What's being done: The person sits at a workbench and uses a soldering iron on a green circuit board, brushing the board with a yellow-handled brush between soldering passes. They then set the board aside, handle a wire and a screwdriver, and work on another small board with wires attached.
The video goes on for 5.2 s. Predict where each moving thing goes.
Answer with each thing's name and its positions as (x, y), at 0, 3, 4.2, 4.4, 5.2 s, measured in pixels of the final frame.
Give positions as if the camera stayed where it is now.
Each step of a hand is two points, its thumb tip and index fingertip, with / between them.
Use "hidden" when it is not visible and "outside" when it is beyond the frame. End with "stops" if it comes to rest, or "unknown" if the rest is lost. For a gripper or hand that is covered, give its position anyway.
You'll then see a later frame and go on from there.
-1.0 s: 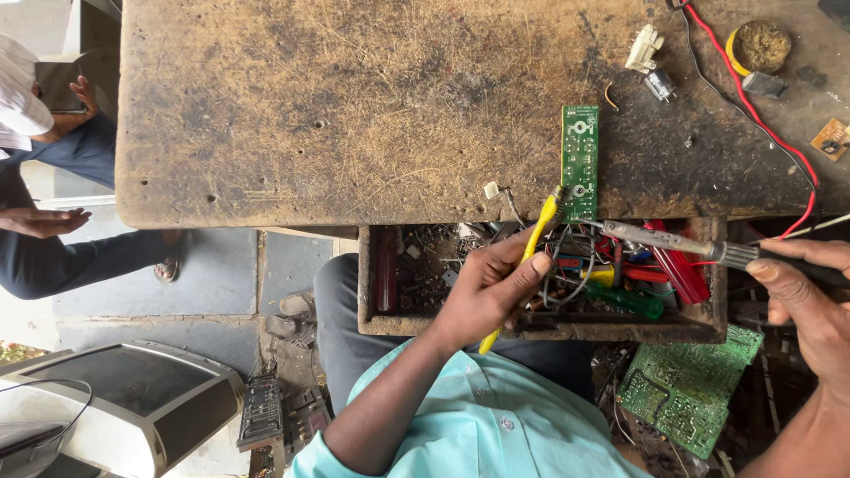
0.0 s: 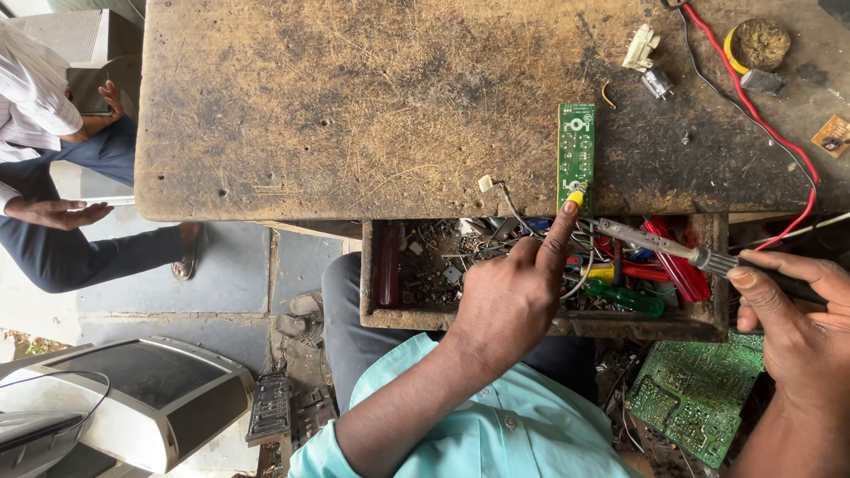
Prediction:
yellow toothbrush: (568, 210) (496, 166) (509, 244) (477, 219) (473, 211)
soldering iron: (707, 260) (644, 208) (742, 211) (695, 218) (640, 215)
left hand: (554, 272)/(561, 204) (479, 224)/(481, 168) (501, 256)/(525, 216) (477, 231)/(491, 209) (471, 185)/(502, 173)
right hand: (738, 271)/(753, 265) (671, 225)/(682, 220) (775, 247)/(766, 259) (744, 234)/(741, 231) (678, 221)/(682, 220)

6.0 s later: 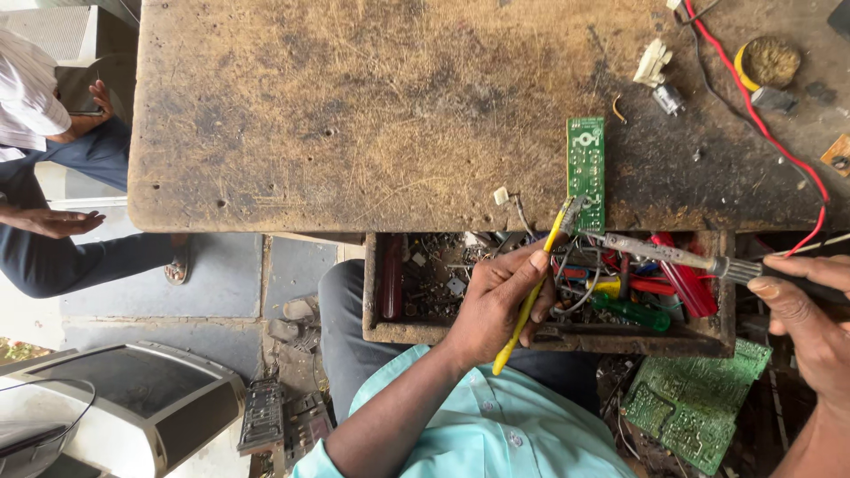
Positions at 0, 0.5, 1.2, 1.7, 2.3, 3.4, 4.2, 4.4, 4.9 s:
yellow toothbrush: (534, 283) (535, 284) (584, 225) (586, 235) (532, 290) (534, 284) (533, 286) (535, 287) (531, 280)
soldering iron: (720, 267) (720, 264) (710, 274) (719, 279) (731, 285) (721, 277) (724, 262) (723, 262) (719, 267)
left hand: (540, 253)/(565, 251) (544, 257)/(568, 266) (568, 284)/(579, 218) (571, 301)/(593, 238) (547, 281)/(555, 242) (546, 253)/(570, 231) (545, 253)/(572, 264) (546, 253)/(559, 289) (555, 267)/(567, 248)

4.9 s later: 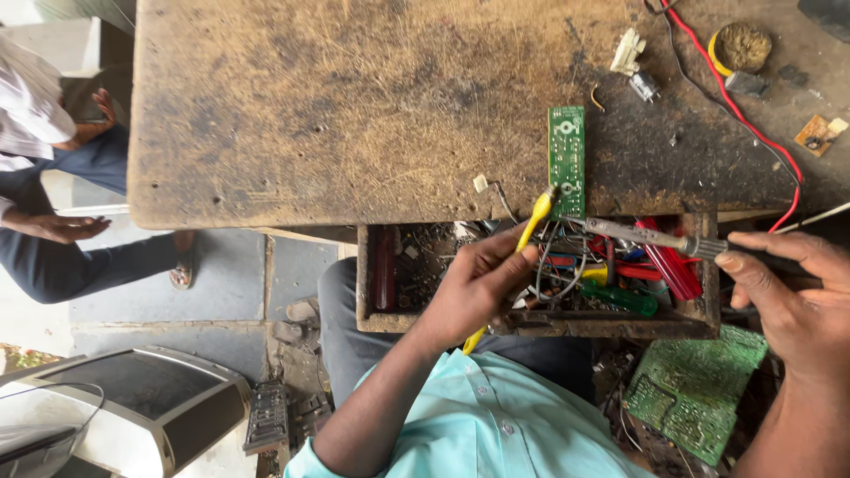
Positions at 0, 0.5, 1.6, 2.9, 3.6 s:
yellow toothbrush: (513, 263) (532, 230) (553, 303) (519, 262) (518, 263)
soldering iron: (695, 247) (688, 253) (751, 265) (707, 263) (703, 260)
left hand: (533, 249)/(546, 232) (539, 257)/(525, 189) (546, 322)/(564, 275) (544, 253)/(550, 219) (546, 254)/(555, 226)
right hand: (726, 255)/(738, 244) (719, 265)/(729, 254) (815, 298)/(807, 297) (759, 281)/(765, 284) (743, 272)/(754, 265)

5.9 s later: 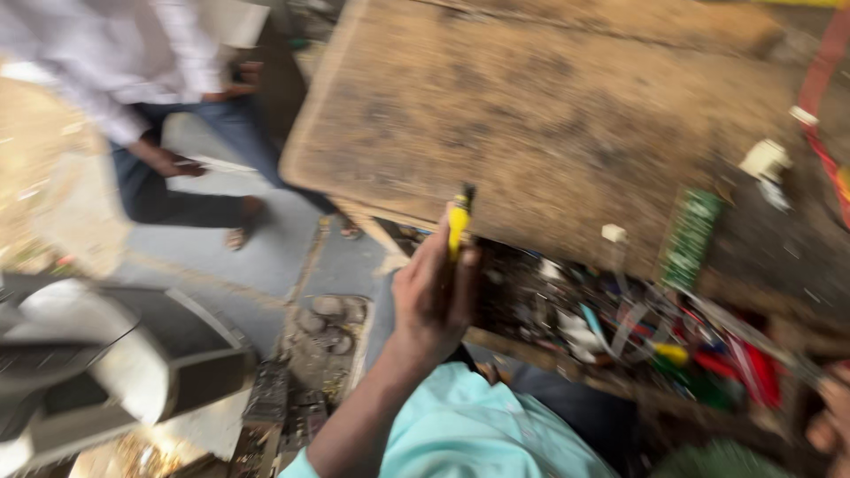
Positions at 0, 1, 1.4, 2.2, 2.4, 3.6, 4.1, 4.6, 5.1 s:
yellow toothbrush: (454, 246) (617, 321) (614, 323) (673, 279) (681, 291) (535, 323) (592, 330) (610, 328) (609, 328)
soldering iron: (790, 358) (798, 378) (803, 371) (795, 368) (794, 367) (811, 389) (804, 385) (803, 381) (806, 376)
left hand: (473, 266)/(466, 228) (641, 312)/(657, 316) (639, 313)/(656, 312) (644, 326)/(673, 266) (634, 336)/(681, 276) (554, 319)/(558, 294) (626, 331)/(629, 299) (647, 329)/(653, 302) (643, 330)/(655, 306)
right hand: (808, 393)/(820, 392) (836, 400)/outside (845, 390)/outside (834, 388)/(849, 381) (834, 383)/outside outside outside (848, 405)/outside (846, 399)/outside

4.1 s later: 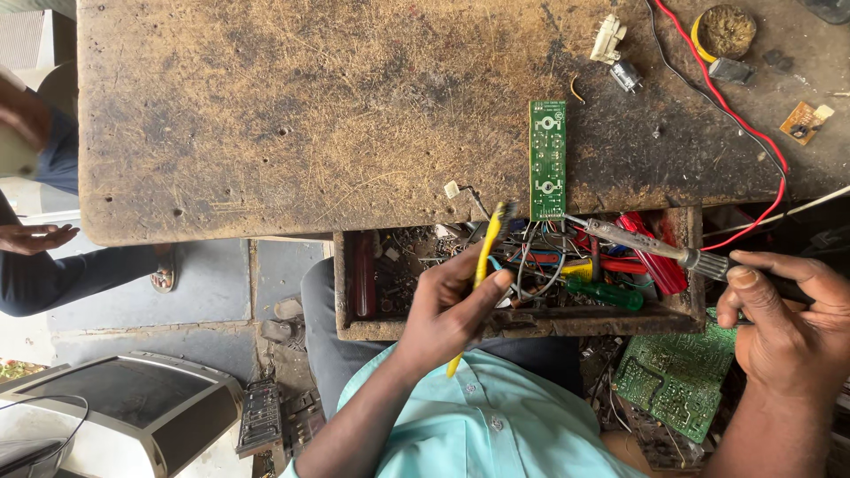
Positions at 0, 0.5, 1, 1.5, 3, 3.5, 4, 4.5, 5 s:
yellow toothbrush: (477, 285) (494, 277) (495, 276) (494, 275) (561, 239) (561, 303) (475, 284) (486, 280) (489, 275)
soldering iron: (693, 260) (691, 257) (696, 248) (698, 241) (728, 243) (728, 249) (681, 258) (672, 259) (668, 265)
left hand: (505, 278)/(508, 236) (525, 268)/(532, 231) (524, 268)/(536, 235) (524, 267)/(532, 233) (535, 295)/(557, 213) (547, 314)/(564, 284) (480, 257)/(502, 228) (492, 251)/(517, 223) (496, 249)/(523, 226)
right hand: (742, 272)/(743, 269) (732, 269)/(738, 262) (732, 261)/(743, 250) (732, 249)/(744, 237) (757, 276)/(763, 268) (781, 283)/(780, 277) (727, 272)/(730, 269) (717, 271)/(722, 268) (700, 277)/(718, 272)

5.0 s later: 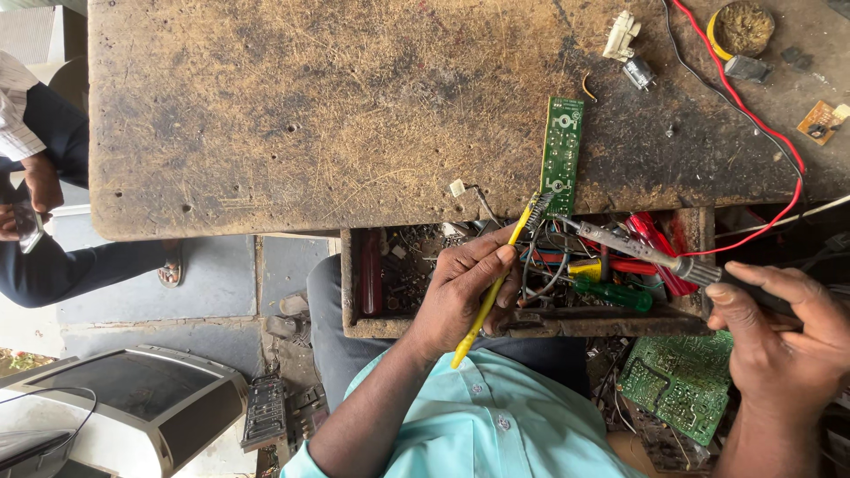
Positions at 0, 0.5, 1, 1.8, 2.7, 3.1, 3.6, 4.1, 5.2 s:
yellow toothbrush: (499, 276) (502, 280) (553, 216) hidden (503, 281) (506, 277) (504, 279) (521, 247) (602, 243)
soldering iron: (684, 268) (691, 262) (687, 263) (780, 271) (704, 264) (705, 260) (707, 250) (697, 252) (816, 262)
left hand: (507, 250)/(534, 226) (511, 253)/(536, 226) (541, 268)/(542, 201) (542, 305)/(561, 275) (512, 249)/(534, 222) (515, 250)/(540, 224) (518, 251)/(541, 226) (538, 259)/(530, 206) (548, 293)/(583, 216)
right hand: (718, 281)/(736, 276) (725, 274)/(742, 265) (722, 275)/(736, 268) (840, 315)/(826, 321) (760, 278)/(763, 283) (749, 272)/(760, 275) (744, 264)/(764, 257) (735, 263)/(754, 258) outside/(846, 314)

